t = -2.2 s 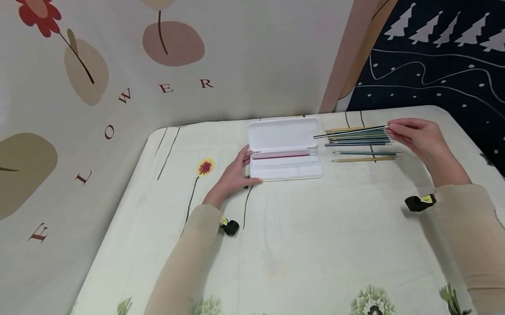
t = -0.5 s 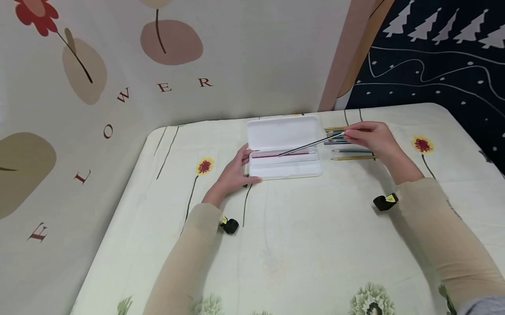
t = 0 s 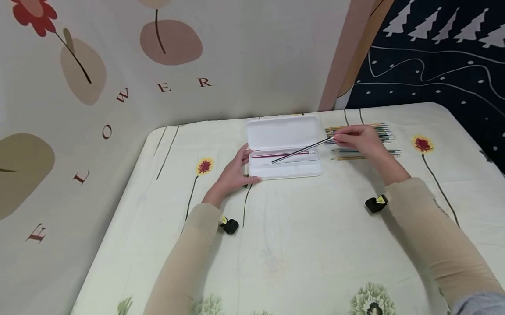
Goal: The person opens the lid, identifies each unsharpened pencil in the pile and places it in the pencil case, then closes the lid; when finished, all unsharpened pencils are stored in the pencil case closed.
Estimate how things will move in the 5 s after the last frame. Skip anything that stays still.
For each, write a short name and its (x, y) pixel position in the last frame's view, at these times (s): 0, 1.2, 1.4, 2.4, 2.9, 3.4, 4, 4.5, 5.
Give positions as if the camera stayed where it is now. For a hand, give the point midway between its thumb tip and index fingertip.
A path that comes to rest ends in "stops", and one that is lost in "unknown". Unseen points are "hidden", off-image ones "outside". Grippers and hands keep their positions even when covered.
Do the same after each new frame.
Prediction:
black striped pencil: (303, 150) (284, 158) stops
right hand: (328, 134) (309, 150) (310, 151) (321, 146) (330, 145) (343, 138) (369, 130) (379, 136) (381, 144)

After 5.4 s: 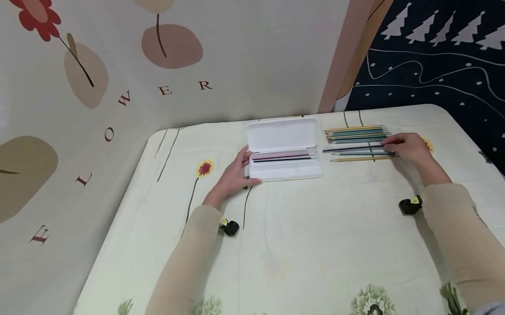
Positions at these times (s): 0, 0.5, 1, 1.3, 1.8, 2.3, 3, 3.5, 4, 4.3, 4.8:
dark purple striped pencil: (355, 149) (356, 148) (352, 136) (334, 141) (305, 152) (290, 155) (283, 160) stops
right hand: (379, 144) (382, 136) (386, 125) (367, 127) (332, 136) (315, 142) (306, 148) (320, 141) (345, 129) (359, 125) (382, 125)

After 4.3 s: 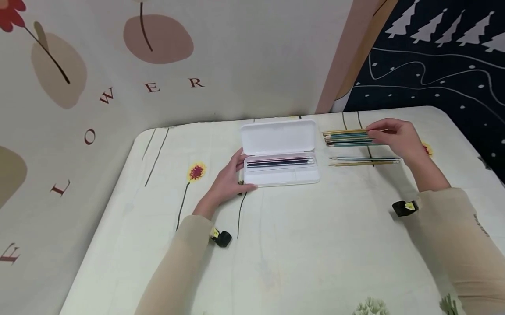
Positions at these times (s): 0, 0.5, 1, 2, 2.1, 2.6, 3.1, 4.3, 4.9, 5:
dark green striped pencil: (357, 144) (357, 144) (357, 144) (357, 143) (356, 144) (356, 145) (355, 146) (354, 146) (338, 157) (335, 158)
right hand: (360, 129) (383, 128) (390, 133) (387, 140) (386, 141) (386, 143) (386, 144) (387, 138) (367, 145) (364, 145)

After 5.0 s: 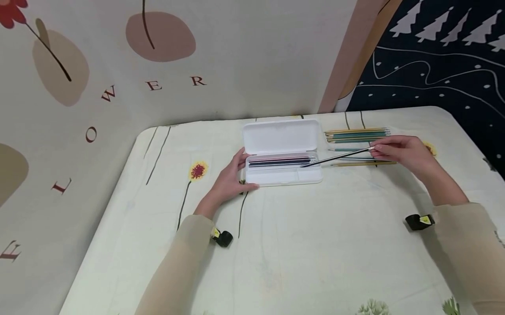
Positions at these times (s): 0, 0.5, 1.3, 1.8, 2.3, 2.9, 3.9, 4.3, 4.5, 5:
dark green striped pencil: (338, 157) (319, 159) (293, 164) (284, 166) stops
right hand: (367, 145) (344, 151) (320, 156) (311, 158) (311, 159) (320, 156) (343, 150) (363, 139) (375, 133) (391, 132)

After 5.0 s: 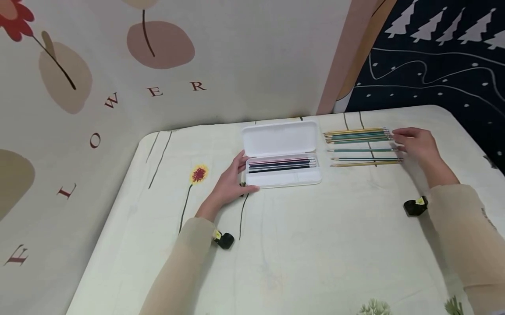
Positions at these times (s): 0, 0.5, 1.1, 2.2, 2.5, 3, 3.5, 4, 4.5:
yellow striped pencil: (358, 139) (356, 141) (355, 142) (361, 142) (361, 141) (358, 143) (351, 145) (334, 151) (312, 156)
right hand: (390, 132) (384, 136) (383, 141) (391, 129) (394, 128) (391, 127) (384, 129) (364, 135) (340, 145)

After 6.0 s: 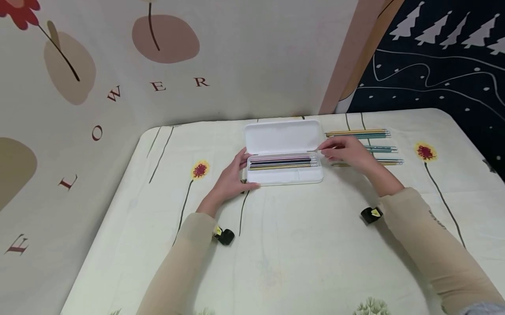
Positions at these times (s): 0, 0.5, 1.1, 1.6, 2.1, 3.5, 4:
right hand: (315, 149) (326, 143) (343, 137) (361, 128) (380, 123) (387, 133) (397, 127)

